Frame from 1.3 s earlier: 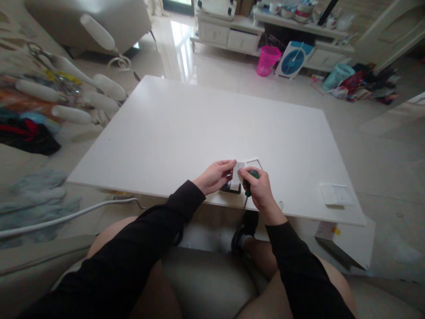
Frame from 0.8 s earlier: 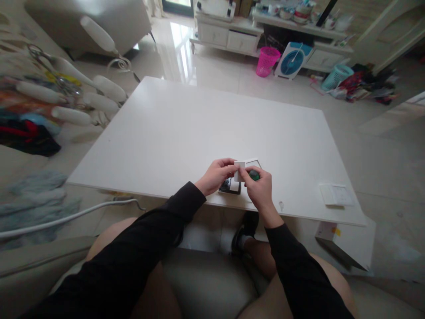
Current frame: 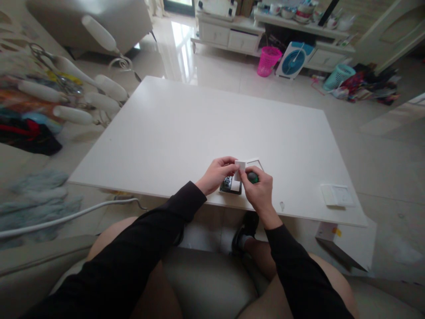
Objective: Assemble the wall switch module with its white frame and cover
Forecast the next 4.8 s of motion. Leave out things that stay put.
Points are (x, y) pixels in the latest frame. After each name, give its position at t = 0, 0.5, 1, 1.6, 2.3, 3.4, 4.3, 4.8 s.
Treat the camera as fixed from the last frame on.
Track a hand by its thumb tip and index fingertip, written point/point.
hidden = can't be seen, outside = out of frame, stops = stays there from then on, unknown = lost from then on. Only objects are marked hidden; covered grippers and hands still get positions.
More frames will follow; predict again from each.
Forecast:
green-handled screwdriver: (254, 179) (254, 178) (247, 182) (239, 184) (238, 185) (238, 184) (244, 182) (244, 183)
white switch rocker cover: (240, 170) (239, 170) (234, 174) (228, 180) stops
left hand: (240, 167)/(239, 166) (241, 165)/(237, 167) (236, 168)/(234, 170) (223, 186)/(231, 176) (223, 190)/(228, 176) stops
right hand: (240, 169)/(242, 177) (240, 169)/(242, 169) (232, 181)/(232, 164) (229, 188)/(228, 180) (228, 188)/(227, 181) (227, 188)/(228, 180) (236, 188)/(236, 179) (235, 189)/(234, 181)

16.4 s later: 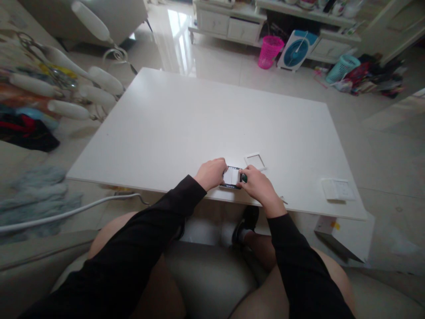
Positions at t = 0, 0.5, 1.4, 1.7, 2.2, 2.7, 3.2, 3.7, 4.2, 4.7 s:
green-handled screwdriver: (245, 178) (244, 177) (245, 177) (244, 177) (244, 177) (257, 174) (251, 178) (260, 180) stops
white square switch frame: (256, 162) (256, 162) (256, 162) (256, 162) (256, 162) (254, 163) (253, 171) (249, 161) (245, 160) (243, 160)
left hand: (222, 182)/(225, 175) (222, 183)/(225, 176) (222, 182)/(225, 175) (222, 183)/(224, 176) (222, 182)/(225, 175) (223, 182)/(228, 169) (216, 175)/(225, 166) (226, 162)/(231, 156) (235, 160)/(236, 160) (233, 160)/(235, 160)
right hand: (238, 184)/(238, 178) (238, 184)/(239, 177) (238, 185)/(238, 178) (238, 184)/(239, 177) (238, 185)/(239, 177) (252, 174)/(252, 166) (248, 180)/(250, 181) (255, 158)/(255, 162) (259, 154)/(253, 158) (254, 160)/(256, 160)

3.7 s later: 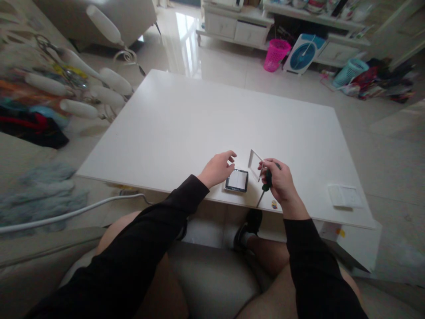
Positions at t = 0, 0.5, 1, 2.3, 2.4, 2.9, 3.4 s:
green-handled screwdriver: (266, 184) (265, 184) (264, 185) (255, 178) (253, 179) (248, 183) (248, 183)
white square switch frame: (256, 165) (251, 164) (249, 164) (240, 171) (239, 176) (236, 179) (236, 179)
left hand: (232, 165)/(237, 159) (242, 163)/(242, 163) (239, 163)/(241, 163) (234, 169)/(241, 155) (231, 176)/(242, 160) (229, 190)/(237, 170) (229, 190)/(232, 173)
right hand: (262, 162)/(261, 165) (266, 158)/(260, 162) (261, 163)/(262, 164) (236, 186)/(244, 163) (238, 188)/(243, 165) (238, 192)/(239, 168) (240, 191)/(241, 170)

